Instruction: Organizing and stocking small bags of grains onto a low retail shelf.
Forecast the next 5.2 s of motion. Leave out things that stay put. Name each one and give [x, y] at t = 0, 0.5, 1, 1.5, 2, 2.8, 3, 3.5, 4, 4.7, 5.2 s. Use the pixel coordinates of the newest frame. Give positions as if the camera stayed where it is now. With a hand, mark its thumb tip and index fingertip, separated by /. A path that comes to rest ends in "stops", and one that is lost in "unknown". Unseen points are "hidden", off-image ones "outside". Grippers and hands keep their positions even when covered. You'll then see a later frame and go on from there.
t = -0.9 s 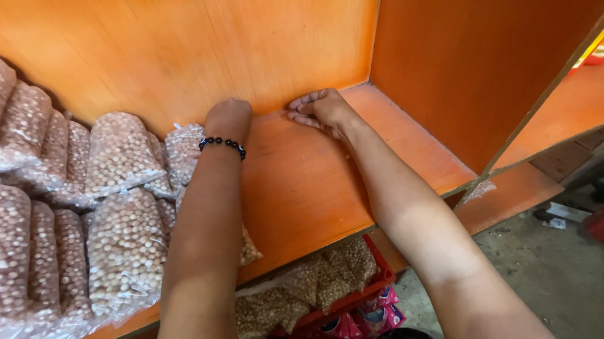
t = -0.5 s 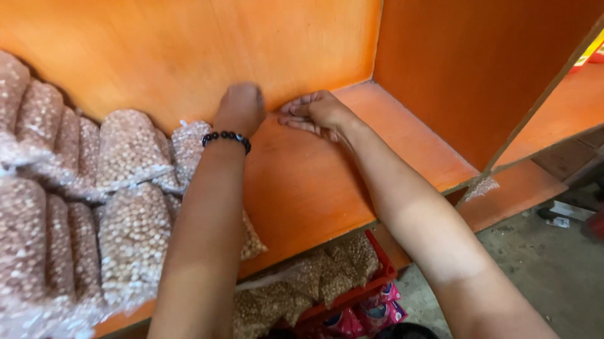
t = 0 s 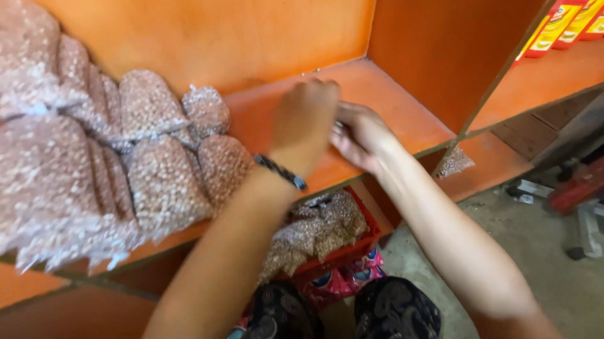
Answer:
small clear plastic bag of grains: [297, 235] [297, 235] [273, 257] [312, 243] [331, 247] [327, 250] [323, 253] [292, 255] [304, 266] [315, 268] [317, 271]
left hand: [327, 99]/[324, 99] [327, 253]/[325, 236] [232, 246]/[233, 239] [305, 221]/[303, 215] [325, 208]/[326, 206] [313, 215]/[313, 213] [312, 227]/[315, 220] [298, 253]/[304, 246] [302, 256]/[299, 251] [308, 251]/[311, 244] [316, 256]/[316, 252]
right hand: [335, 107]/[327, 110] [342, 249]/[335, 242] [327, 259]/[317, 257] [343, 227]/[332, 217] [336, 219]/[332, 220] [361, 236]/[359, 227] [323, 256]/[323, 246] [303, 261]/[298, 244] [324, 258]/[330, 254] [317, 262]/[313, 251] [323, 250]/[331, 244]

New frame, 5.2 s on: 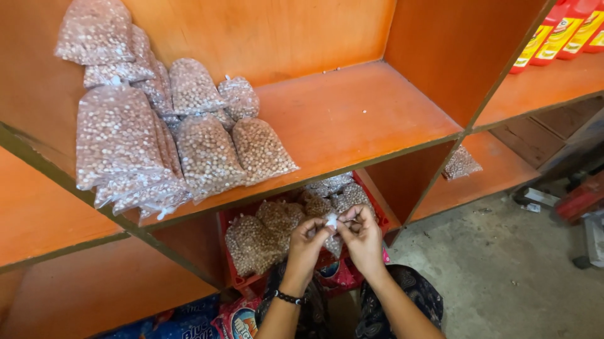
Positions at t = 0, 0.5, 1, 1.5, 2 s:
small clear plastic bag of grains: [332, 239] [334, 244] [343, 253] [342, 259] [348, 248]
left hand: [332, 227]/[331, 224] [337, 236]/[331, 218] [352, 256]/[341, 244] [338, 249]/[340, 248] [346, 257]/[342, 241]
right hand: [338, 223]/[346, 217] [345, 229]/[353, 220] [357, 218]/[363, 218] [346, 232]/[347, 207] [359, 259]/[357, 250]

